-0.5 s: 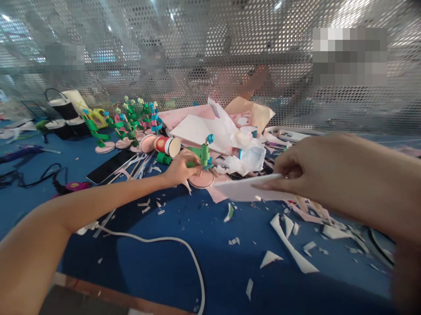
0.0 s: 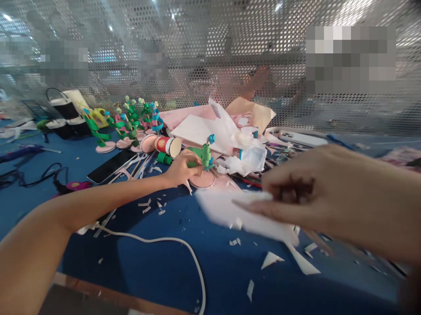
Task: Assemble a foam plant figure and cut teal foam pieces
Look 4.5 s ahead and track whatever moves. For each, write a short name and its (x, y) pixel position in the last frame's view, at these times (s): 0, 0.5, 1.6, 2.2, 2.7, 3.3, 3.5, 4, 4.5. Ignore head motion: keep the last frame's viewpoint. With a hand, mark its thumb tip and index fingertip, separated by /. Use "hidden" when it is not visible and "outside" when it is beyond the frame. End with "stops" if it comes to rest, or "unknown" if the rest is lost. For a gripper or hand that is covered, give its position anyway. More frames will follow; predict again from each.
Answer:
white foam sheet: (240, 213) (238, 216) (245, 179) (246, 203) (257, 185) (267, 220) (263, 210) (252, 191) (244, 175)
right hand: (247, 195)/(297, 205) (244, 192)/(290, 202) (249, 175)/(287, 187) (241, 178)/(277, 194) (252, 176)/(288, 187) (244, 175)/(288, 194) unknown

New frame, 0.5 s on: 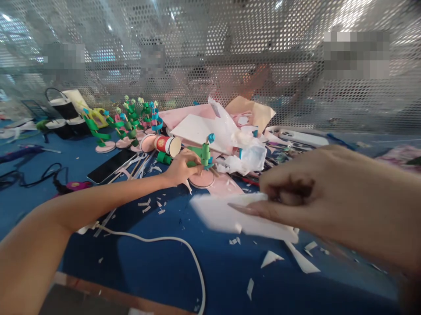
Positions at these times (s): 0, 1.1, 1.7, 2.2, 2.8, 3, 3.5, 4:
white foam sheet: (237, 215) (244, 178) (245, 202) (256, 184) (266, 218) (261, 209) (251, 190) (243, 175)
right hand: (243, 191)/(289, 201) (248, 174)/(286, 186) (240, 177)/(276, 193) (251, 175)/(287, 186) (243, 174)/(286, 193) unknown

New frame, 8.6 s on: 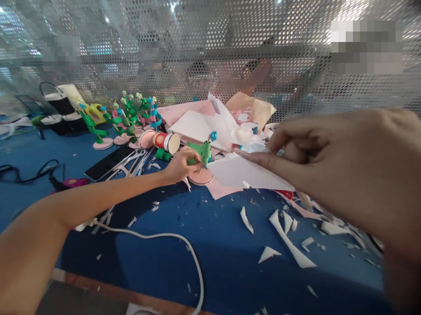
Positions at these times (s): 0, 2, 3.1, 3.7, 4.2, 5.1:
white foam sheet: (245, 173) (247, 180) (226, 196) (228, 182) (230, 176) (236, 161)
small teal foam piece: hidden hidden hidden hidden (143, 101) (207, 146)
left hand: (203, 165)/(199, 168) (166, 156)/(175, 157) (148, 112)/(151, 103) (150, 123)/(146, 106) (155, 111)/(141, 91) (207, 149)/(219, 132)
right hand: (241, 162)/(273, 174) (245, 156)/(271, 164) (227, 165)/(254, 178) (231, 156)/(251, 167) (237, 153)/(257, 165) (246, 142)/(264, 152)

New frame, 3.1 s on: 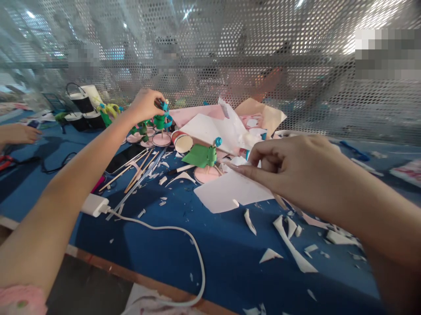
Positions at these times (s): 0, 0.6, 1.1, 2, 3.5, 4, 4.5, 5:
white foam sheet: (232, 191) (234, 180) (236, 175) (243, 163) (254, 167) (236, 204) (266, 215) (261, 222)
small teal foam piece: hidden hidden (160, 104) (216, 148) (212, 128) (213, 131) (214, 139) (214, 141)
left hand: (164, 115)/(166, 106) (164, 124)/(161, 109) (170, 114)/(158, 95) (217, 150)/(228, 136) (213, 132)/(224, 132) (214, 136)/(221, 136) (212, 144)/(223, 134) (213, 146)/(224, 133)
right hand: (234, 165)/(257, 177) (238, 158)/(256, 168) (244, 155)/(261, 167) (253, 146)/(268, 156) (244, 159)/(268, 173) (253, 161)/(273, 168) (256, 168)/(301, 184) (251, 166)/(292, 187)

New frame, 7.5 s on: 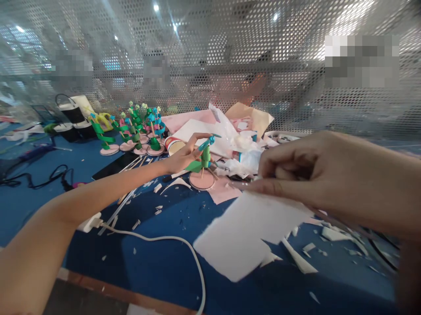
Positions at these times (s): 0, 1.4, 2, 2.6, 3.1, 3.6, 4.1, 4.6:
white foam sheet: (245, 232) (245, 201) (236, 206) (237, 206) (236, 177) (248, 173) (244, 182) (241, 186)
small teal foam piece: (205, 145) (210, 159) (208, 143) (207, 143) (206, 142) stops
left hand: (204, 150)/(212, 136) (210, 160)/(216, 138) (205, 147)/(211, 138) stops
right hand: (245, 164)/(273, 175) (249, 165)/(271, 172) (244, 164)/(267, 171) (233, 183)/(257, 190) (254, 183)/(269, 190) (244, 184)/(288, 195) (238, 181)/(287, 193) (233, 177)/(288, 197)

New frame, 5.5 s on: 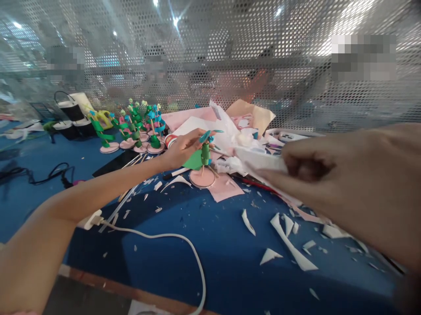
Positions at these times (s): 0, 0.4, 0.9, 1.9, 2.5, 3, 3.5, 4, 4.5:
white foam sheet: (262, 164) (226, 245) (253, 183) (239, 181) (244, 182) (229, 213) (261, 174) (245, 164) (231, 197)
right hand: (245, 186)/(309, 206) (236, 189)/(290, 209) (240, 171)/(289, 191) (241, 168)/(279, 183) (253, 156)/(291, 175) (242, 171)/(275, 178) (245, 170)/(281, 179) (242, 164)/(280, 178) (239, 175)/(281, 188)

